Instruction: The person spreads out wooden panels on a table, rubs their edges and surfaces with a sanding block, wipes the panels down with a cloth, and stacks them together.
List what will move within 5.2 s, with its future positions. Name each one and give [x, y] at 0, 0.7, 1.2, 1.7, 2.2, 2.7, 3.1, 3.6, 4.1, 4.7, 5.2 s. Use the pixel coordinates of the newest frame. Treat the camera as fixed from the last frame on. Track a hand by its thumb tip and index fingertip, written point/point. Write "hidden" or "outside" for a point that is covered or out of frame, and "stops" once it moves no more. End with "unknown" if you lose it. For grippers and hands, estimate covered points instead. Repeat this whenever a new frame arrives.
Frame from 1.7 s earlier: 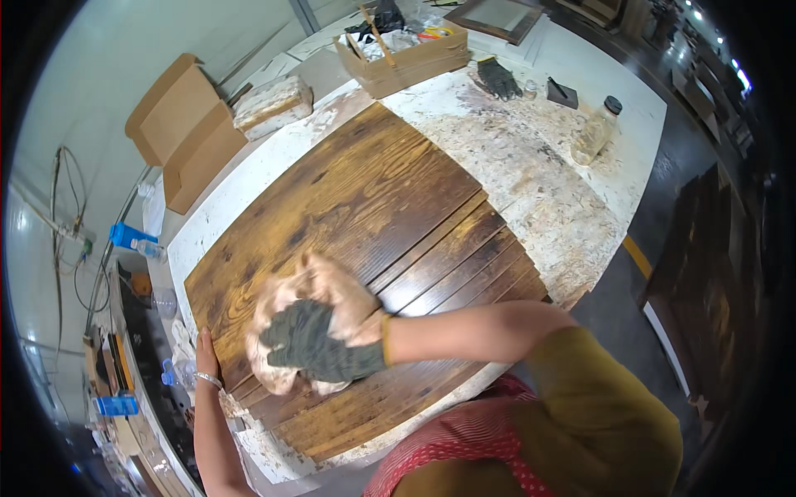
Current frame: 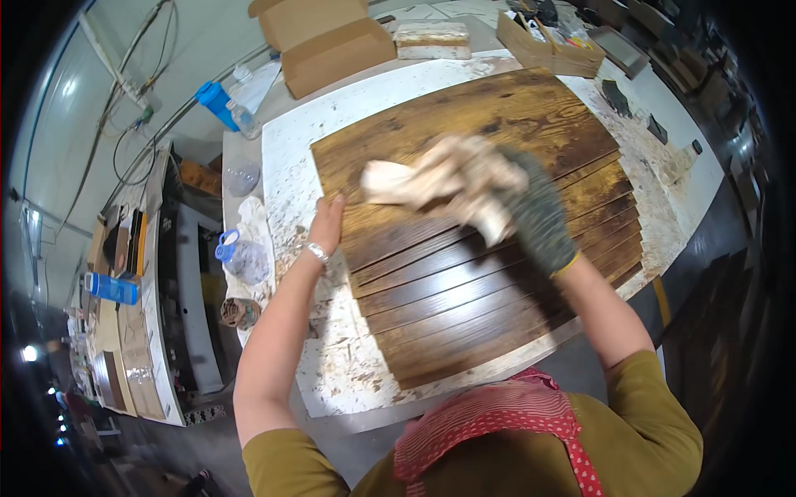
stained beige cloth: [445, 180] [553, 171] [478, 206] [367, 289] [385, 291] [466, 254] [645, 173] [646, 193] [670, 203] [636, 224] [416, 299]
rustic brown wooden panel: [460, 134] [460, 134] [460, 134] [460, 134] [460, 134] [471, 142] [474, 158] [477, 165] [488, 170] [471, 176] [471, 176]
left hand: [341, 196]/[330, 203] [344, 190]/[332, 194] [345, 192]/[336, 197] [342, 194]/[331, 200] [335, 198]/[327, 196] [442, 80]/[421, 58] [459, 90]/[435, 102] [458, 95]/[436, 104] [466, 99]/[446, 109] [379, 167]/[376, 140] [390, 165]/[383, 139]
right hand: [469, 209]/[462, 197] [537, 217]/[541, 194] [523, 226]/[523, 201] [411, 299]/[404, 270] [428, 298]/[415, 268] [506, 277]/[500, 238] [645, 210]/[652, 199] [644, 217]/[635, 209] [659, 225]/[653, 217] [617, 246]/[621, 228] [398, 342]/[381, 322]

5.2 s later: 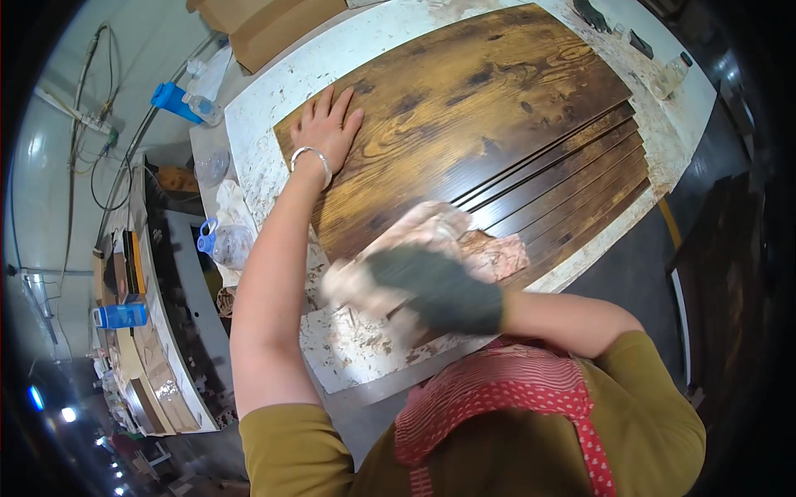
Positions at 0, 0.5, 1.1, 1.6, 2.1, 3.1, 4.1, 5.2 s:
stained beige cloth: [410, 255] [350, 320] [523, 221] [581, 175] [508, 241] [544, 253] [510, 271] [592, 179]
left hand: [356, 117]/[343, 94] [351, 117]/[338, 94] [336, 119]/[328, 97] [326, 125]/[320, 102] [341, 116]/[334, 92] [349, 109]/[338, 86] [337, 114]/[330, 91] [312, 130]/[306, 108]
right hand: [401, 305]/[378, 288] [399, 319]/[392, 313] [550, 232]/[547, 212] [591, 201]/[590, 184] [520, 282]/[509, 269] [532, 296]/[530, 283] [547, 292]/[540, 268] [615, 213]/[607, 193]

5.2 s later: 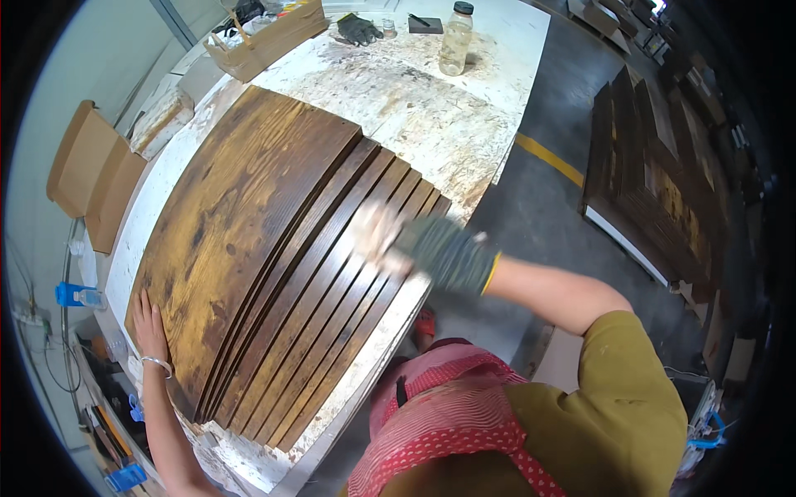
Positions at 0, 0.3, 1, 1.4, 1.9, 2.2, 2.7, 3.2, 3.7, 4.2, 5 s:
stained beige cloth: [379, 236] [420, 200] [345, 351] [370, 320] [327, 378] [294, 476] [284, 464] [293, 457] [300, 430] [348, 357] [375, 320]
left hand: [151, 309]/[141, 290] [153, 309]/[142, 291] [156, 303]/[141, 286] [173, 346]/[158, 325] [181, 334]/[165, 313] [178, 337]/[161, 315] unknown
right hand: [426, 255]/[407, 238] [454, 224]/[442, 196] [374, 379]/[360, 358] [365, 374]/[352, 354] [347, 404]/[341, 392] [315, 481]/[305, 468] [303, 463]/[295, 454] [316, 461]/[305, 450] [329, 440]/[311, 431] [374, 375]/[360, 359] [424, 300]/[414, 278]

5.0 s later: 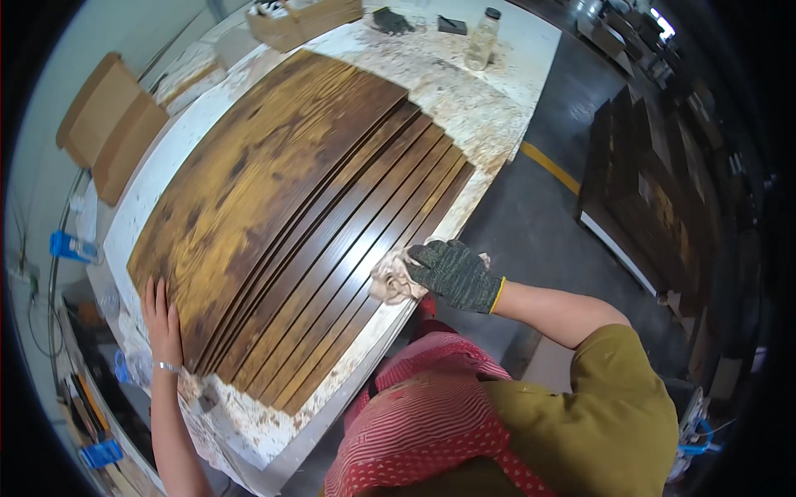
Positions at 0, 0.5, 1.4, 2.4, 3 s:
stained beige cloth: [396, 276] [439, 211] [396, 202] [382, 212] [468, 129]
right hand: [444, 258]/[436, 237] [473, 220]/[461, 197] [439, 236]/[416, 211] [429, 242]/[409, 220] [483, 164]/[472, 141]

